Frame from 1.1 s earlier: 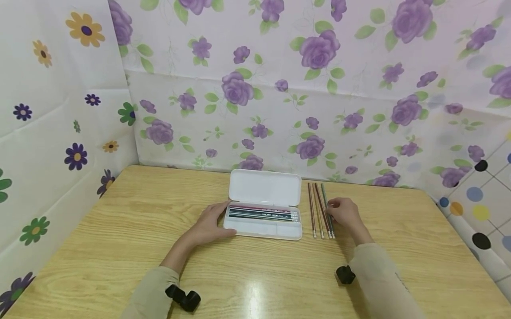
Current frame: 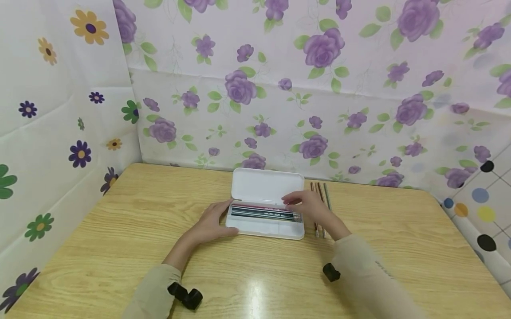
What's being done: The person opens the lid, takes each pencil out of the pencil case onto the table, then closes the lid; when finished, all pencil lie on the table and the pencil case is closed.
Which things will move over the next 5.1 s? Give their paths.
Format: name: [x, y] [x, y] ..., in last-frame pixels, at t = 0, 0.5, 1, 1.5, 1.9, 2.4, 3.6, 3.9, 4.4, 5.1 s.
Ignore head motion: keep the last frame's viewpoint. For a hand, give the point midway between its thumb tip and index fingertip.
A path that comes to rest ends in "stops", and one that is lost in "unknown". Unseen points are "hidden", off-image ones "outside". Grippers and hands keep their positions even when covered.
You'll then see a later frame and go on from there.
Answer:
teal pencil: [264, 214] [264, 214] [262, 213] [262, 212] [262, 212] [262, 212] [284, 182] [298, 181] [320, 187] [340, 204]
right hand: [281, 202] [268, 215] [268, 212] [266, 215] [266, 216] [265, 216] [282, 188] [293, 184] [314, 185] [333, 201]

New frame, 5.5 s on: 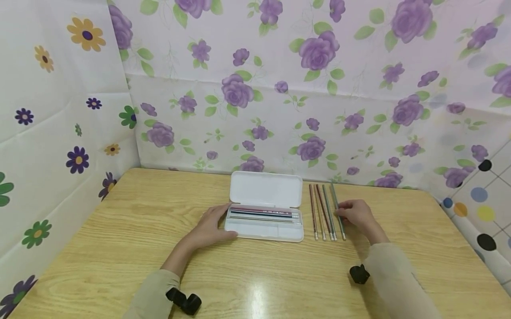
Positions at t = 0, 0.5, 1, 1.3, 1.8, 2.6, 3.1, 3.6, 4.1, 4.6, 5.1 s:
yellow pencil: [263, 220] [263, 220] [263, 220] [263, 220] [263, 220] [263, 220] [261, 220] [260, 220] [263, 214] [273, 197] [287, 191]
right hand: [332, 208] [331, 210] [330, 209] [330, 207] [310, 196] [269, 213] [264, 220] [263, 221] [263, 214] [272, 201] [284, 194]

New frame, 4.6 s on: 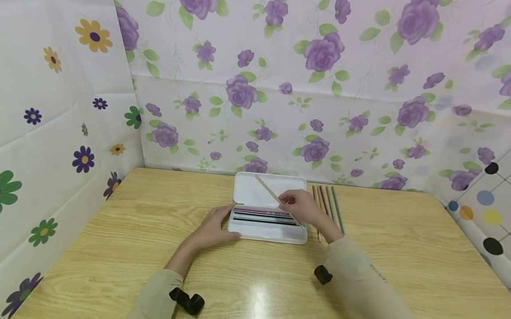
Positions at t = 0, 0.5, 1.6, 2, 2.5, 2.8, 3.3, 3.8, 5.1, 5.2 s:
yellow pencil: [276, 198] [290, 192] [340, 203] [352, 215] [350, 216] [350, 216] [348, 217] [342, 216] stops
right hand: [276, 202] [288, 195] [333, 199] [345, 209] [343, 212] [342, 212] [342, 206] [323, 197] [273, 217] [273, 218]

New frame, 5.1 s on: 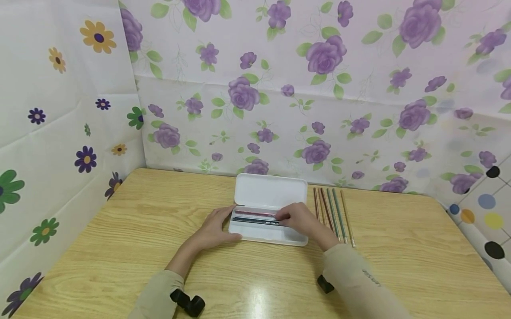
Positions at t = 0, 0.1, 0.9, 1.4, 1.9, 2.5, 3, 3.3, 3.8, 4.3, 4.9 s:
dark navy pencil: [265, 221] [265, 221] [267, 213] [276, 198] [300, 185] [336, 191] [352, 207] [353, 213] [351, 215] [349, 215] [346, 217]
right hand: [274, 219] [273, 219] [274, 216] [281, 204] [299, 190] [332, 193] [347, 209] [348, 216] [347, 218] [348, 215] [313, 203]

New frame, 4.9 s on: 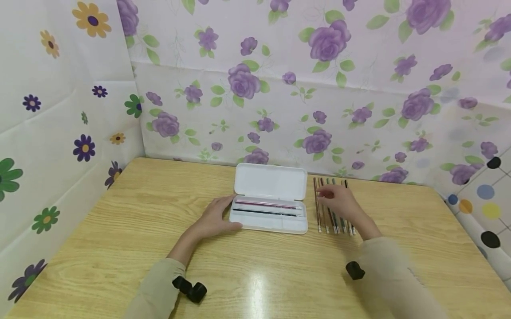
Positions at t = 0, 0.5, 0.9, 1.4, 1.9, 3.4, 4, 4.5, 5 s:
red pencil: [267, 206] [267, 206] [267, 206] [267, 206] [266, 202] [317, 179] [348, 185] [358, 201] [358, 206]
right hand: [313, 194] [280, 203] [276, 206] [274, 206] [274, 204] [316, 188] [343, 191] [353, 205] [353, 209]

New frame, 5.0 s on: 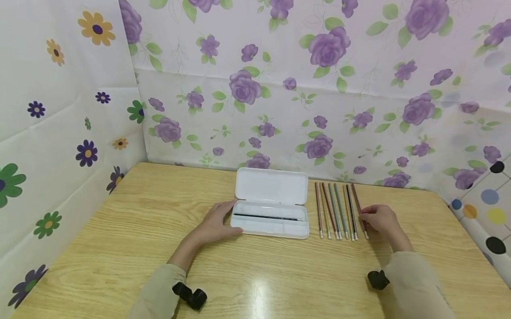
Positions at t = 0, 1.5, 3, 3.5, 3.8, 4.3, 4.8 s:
dark green pencil: [267, 217] [267, 217] [268, 215] [267, 208] [270, 198] [285, 184] [312, 181]
right hand: [355, 214] [302, 202] [276, 215] [276, 210] [278, 204] [289, 196] [310, 191]

